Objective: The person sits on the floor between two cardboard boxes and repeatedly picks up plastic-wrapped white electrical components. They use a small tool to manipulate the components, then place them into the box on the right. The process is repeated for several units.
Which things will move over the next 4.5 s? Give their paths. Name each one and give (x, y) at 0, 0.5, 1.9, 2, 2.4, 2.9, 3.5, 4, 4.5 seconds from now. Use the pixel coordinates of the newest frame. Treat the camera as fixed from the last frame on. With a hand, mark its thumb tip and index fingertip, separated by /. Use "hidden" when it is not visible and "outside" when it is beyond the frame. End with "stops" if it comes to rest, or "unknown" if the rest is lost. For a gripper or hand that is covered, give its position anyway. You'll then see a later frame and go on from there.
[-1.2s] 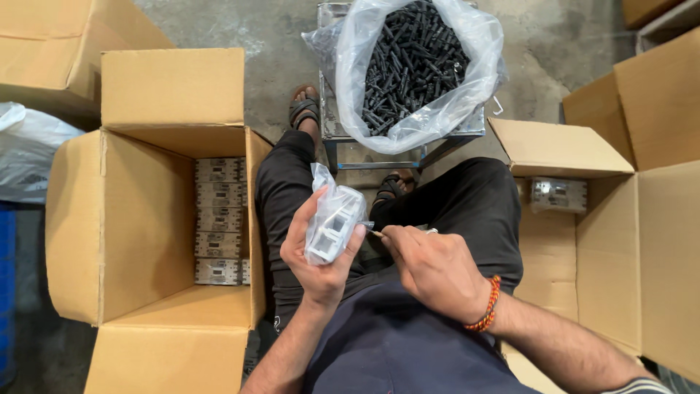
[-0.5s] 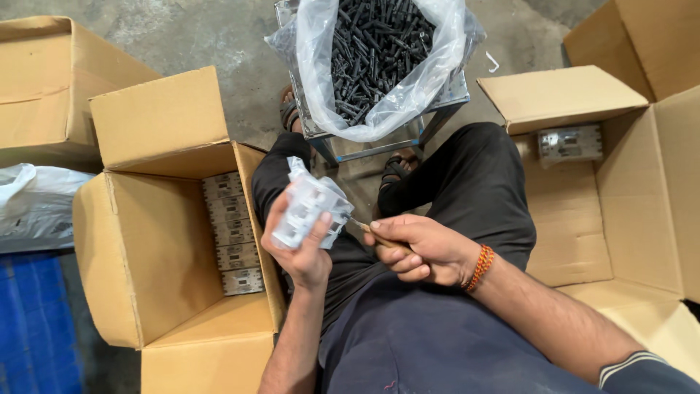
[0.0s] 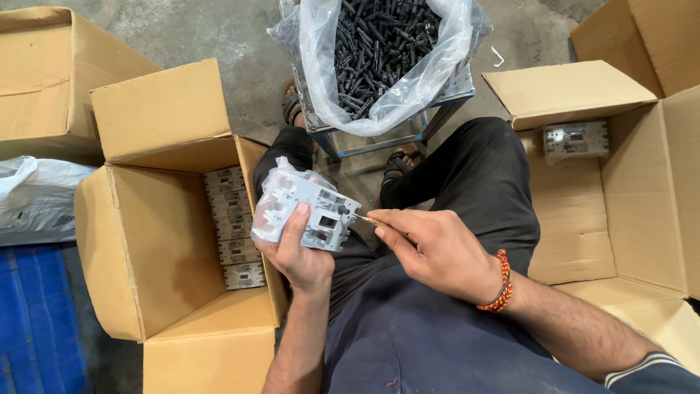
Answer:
white electrical component: (307, 213) (314, 216) (356, 195) (361, 191) (373, 190) (393, 194) (398, 213) (401, 211) (415, 203)
small clear plastic bag: (293, 202) (309, 207) (340, 181) (343, 177) (355, 188) (374, 186) (397, 206) (393, 203) (413, 197)
small wooden-handled tool: (383, 224) (383, 222) (426, 202) (431, 205) (428, 224) (459, 194) (446, 194) (426, 194) (460, 204)
left hand: (304, 207)/(286, 179) (328, 216)/(296, 187) (342, 189)/(289, 171) (354, 192)/(317, 172) (356, 189)/(346, 181) (391, 204)/(389, 193) (377, 198)/(380, 196) (366, 213)/(365, 209) (385, 195)/(390, 191)
right hand: (380, 231)/(371, 213) (384, 231)/(380, 220) (393, 217)/(386, 201) (396, 216)/(390, 197) (396, 228)/(399, 204) (418, 205)/(418, 188) (414, 208)/(420, 166) (416, 198)/(408, 177) (441, 225)/(432, 193)

